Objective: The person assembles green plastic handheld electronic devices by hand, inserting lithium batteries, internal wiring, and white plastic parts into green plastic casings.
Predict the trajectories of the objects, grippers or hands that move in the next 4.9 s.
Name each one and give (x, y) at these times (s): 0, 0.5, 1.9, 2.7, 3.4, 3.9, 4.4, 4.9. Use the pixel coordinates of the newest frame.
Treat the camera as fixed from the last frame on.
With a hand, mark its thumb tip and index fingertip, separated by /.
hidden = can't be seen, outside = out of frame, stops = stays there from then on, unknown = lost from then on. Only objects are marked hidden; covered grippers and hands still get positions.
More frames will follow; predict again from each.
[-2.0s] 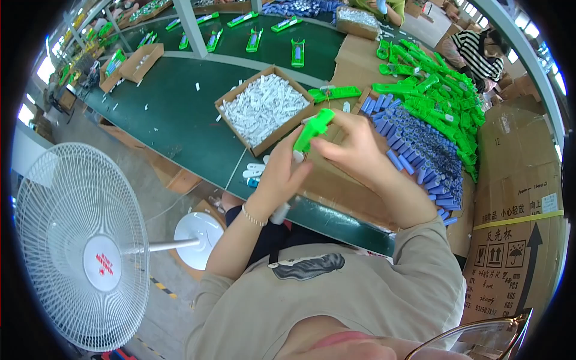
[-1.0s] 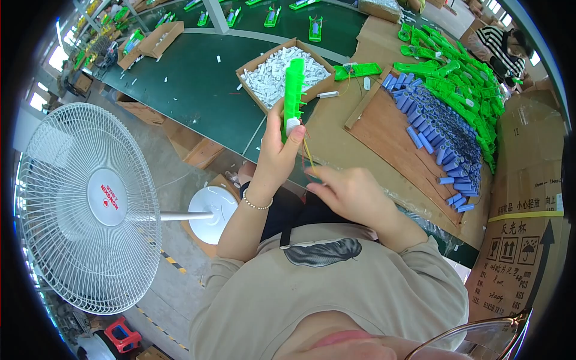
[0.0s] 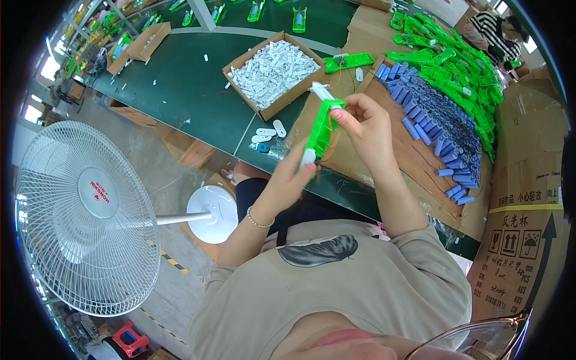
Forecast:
green plastic casing: (322, 130) (310, 168) (310, 143) (313, 142) (249, 166) (206, 151) (204, 36) (264, 18)
blue cylindrical battery: hidden hidden hidden (322, 145) (244, 158) (201, 146) (197, 29) (264, 13)
small white plastic part: hidden hidden hidden hidden hidden (273, 84) (289, 102) (314, 92)
left hand: (311, 159)/(315, 136) (301, 170)/(293, 132) (302, 158)/(306, 144) (312, 169)/(308, 134) (271, 163)/(275, 149) (248, 150)/(245, 139) (276, 93)/(267, 85) (304, 104)/(297, 92)
right hand: (330, 110)/(334, 115) (317, 148)/(310, 127) (396, 120)/(399, 113) (317, 153)/(326, 137) (288, 83)/(285, 78) (281, 83)/(284, 84) (297, 111)/(298, 110) (317, 100)/(324, 105)

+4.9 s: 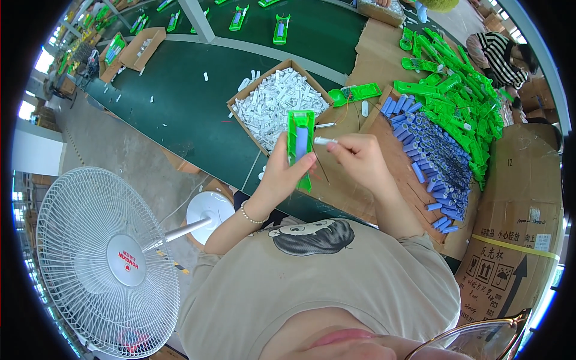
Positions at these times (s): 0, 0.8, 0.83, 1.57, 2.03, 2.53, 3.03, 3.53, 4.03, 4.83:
green plastic casing: (301, 147) (331, 162) (330, 162) (339, 39) stops
green plastic casing: (355, 94) (355, 94) (355, 94) (355, 94) (353, 93) (386, 83) (315, 85) (326, 99) (285, 95) (310, 135)
blue cylindrical battery: (301, 142) (333, 153) (333, 153) (339, 40) stops
left hand: (314, 155)/(306, 137) (322, 169)/(319, 160) (321, 170)/(318, 161) (250, 152)/(246, 132) (256, 152)/(255, 137) (331, 121)/(326, 84) (309, 124)/(307, 92) (310, 131)/(309, 102) (278, 121)/(288, 96) (296, 142)/(304, 133)
right hand: (327, 152)/(333, 155) (332, 141)/(340, 157) (334, 142)/(342, 158) (328, 49)/(328, 51) (367, 102)/(360, 92) (357, 106)/(344, 99) (322, 148)/(332, 109) (318, 143)/(322, 135) (306, 191)/(294, 168) (358, 143)/(360, 130)

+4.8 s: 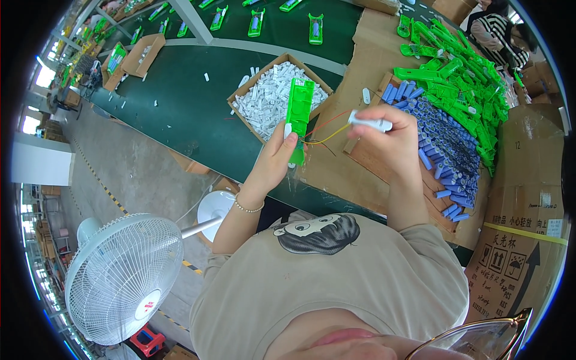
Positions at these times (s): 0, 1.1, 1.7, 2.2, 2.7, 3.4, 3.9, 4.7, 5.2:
green plastic casing: (298, 120) (323, 136) (324, 169) (326, 182) (323, 199) (318, 122) (321, 137) (313, 148) (314, 142)
left hand: (295, 134)/(304, 125) (317, 152)/(326, 140) (312, 148)/(310, 132) (317, 163)/(312, 118) (317, 187)/(328, 135) (314, 154)/(307, 123) (312, 152)/(315, 134) (308, 163)/(314, 141) (317, 160)/(313, 134)
right hand: (355, 128)/(356, 115) (343, 108)/(346, 96) (326, 144)/(315, 123) (332, 147)/(312, 127) (323, 167)/(303, 144) (320, 153)/(329, 153) (389, 113)/(392, 105) (386, 120)/(382, 116) (351, 144)/(349, 130)

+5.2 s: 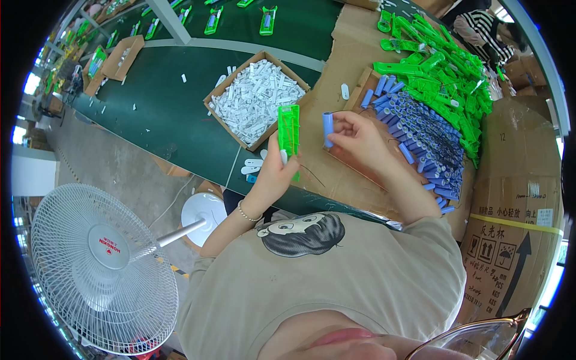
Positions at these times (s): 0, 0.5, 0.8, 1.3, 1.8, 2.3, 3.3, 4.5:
green plastic casing: (289, 139) (283, 136) (265, 154) (222, 183) (212, 161) (247, 160) (281, 141) (293, 25)
green plastic casing: (396, 69) (396, 69) (396, 69) (396, 69) (396, 69) (396, 69) (396, 69) (380, 45)
blue cylindrical battery: (328, 130) (287, 143) (263, 153) (215, 175) (207, 159) (240, 147) (291, 124) (294, 25)
small white plastic part: hidden hidden hidden hidden (251, 130) (276, 134) hidden hidden
left hand: (296, 158)/(291, 131) (291, 162)/(286, 131) (278, 169)/(271, 142) (230, 176)/(230, 163) (231, 153)/(227, 142) (265, 148)/(266, 139) (248, 163)/(255, 146) (263, 181)/(261, 169)
right hand: (331, 141)/(328, 126) (294, 147)/(296, 122) (268, 155)/(268, 129) (253, 104)/(253, 102) (260, 131)/(257, 124) (275, 139)/(268, 133) (306, 103)/(297, 100) (372, 55)/(375, 40)

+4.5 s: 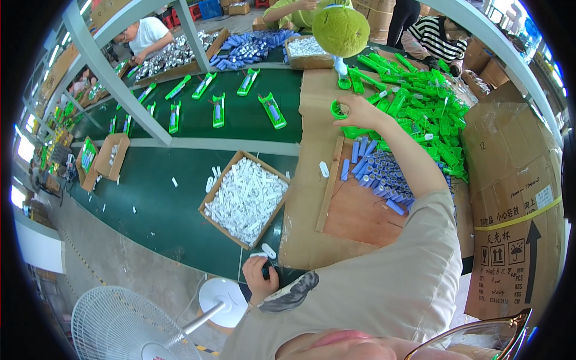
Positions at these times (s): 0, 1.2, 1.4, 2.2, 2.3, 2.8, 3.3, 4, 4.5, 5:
green plastic casing: (345, 109) (246, 233) (276, 247) (291, 255) (291, 255) (299, 260) (296, 264) (294, 286) (280, 234) (284, 238)
left hand: (270, 269)/(266, 259) (249, 238)/(250, 224) (263, 241)/(288, 235) (277, 240)/(301, 240) (277, 240)/(303, 240) (281, 244)/(309, 246) (288, 255)/(259, 234) (296, 275)/(284, 227) (291, 258)/(275, 230) (289, 251)/(282, 230)
right hand: (340, 123)/(338, 106) (323, 266)/(300, 246) (311, 261)/(301, 258) (303, 212)/(306, 208) (302, 217)/(303, 206) (294, 226)/(295, 202) (298, 252)/(286, 229) (299, 263)/(277, 250) (294, 238)/(292, 231) (295, 260)/(301, 260)

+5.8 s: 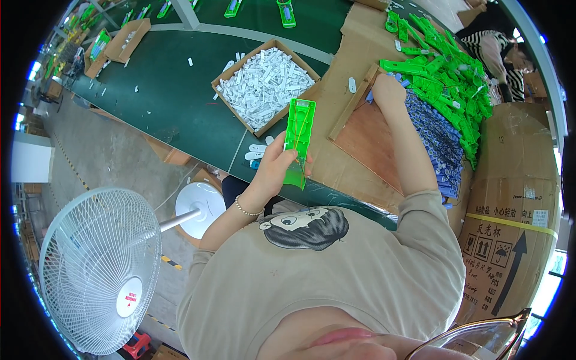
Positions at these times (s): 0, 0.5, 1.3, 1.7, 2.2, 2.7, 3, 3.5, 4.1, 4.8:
green plastic casing: (298, 141) (287, 139) (294, 128) (292, 123) (286, 138) (238, 160) (234, 158) (223, 134) (272, 141) (293, 159)
blue cylindrical battery: hidden (374, 104) (318, 122) (300, 126) (288, 138) (233, 152) (230, 150) (227, 138) (272, 131) (296, 148)
small white plastic part: hidden hidden hidden hidden hidden hidden hidden (255, 115) (294, 114) (295, 125)
left hand: (296, 151)/(307, 137) (287, 151)/(295, 133) (298, 147)/(296, 121) (297, 150)/(292, 123) (291, 158)/(287, 131) (241, 159)/(243, 144) (236, 158)/(236, 144) (248, 142)/(230, 127) (279, 141)/(277, 129) (299, 159)/(301, 151)
right hand: (378, 85)/(382, 88) (379, 97)/(378, 98) (322, 128)/(330, 102) (297, 134)/(308, 114) (290, 134)/(300, 111) (262, 100)/(262, 95) (256, 103)/(257, 98) (258, 109)/(265, 109) (299, 122)/(301, 125) (309, 128)/(311, 123)

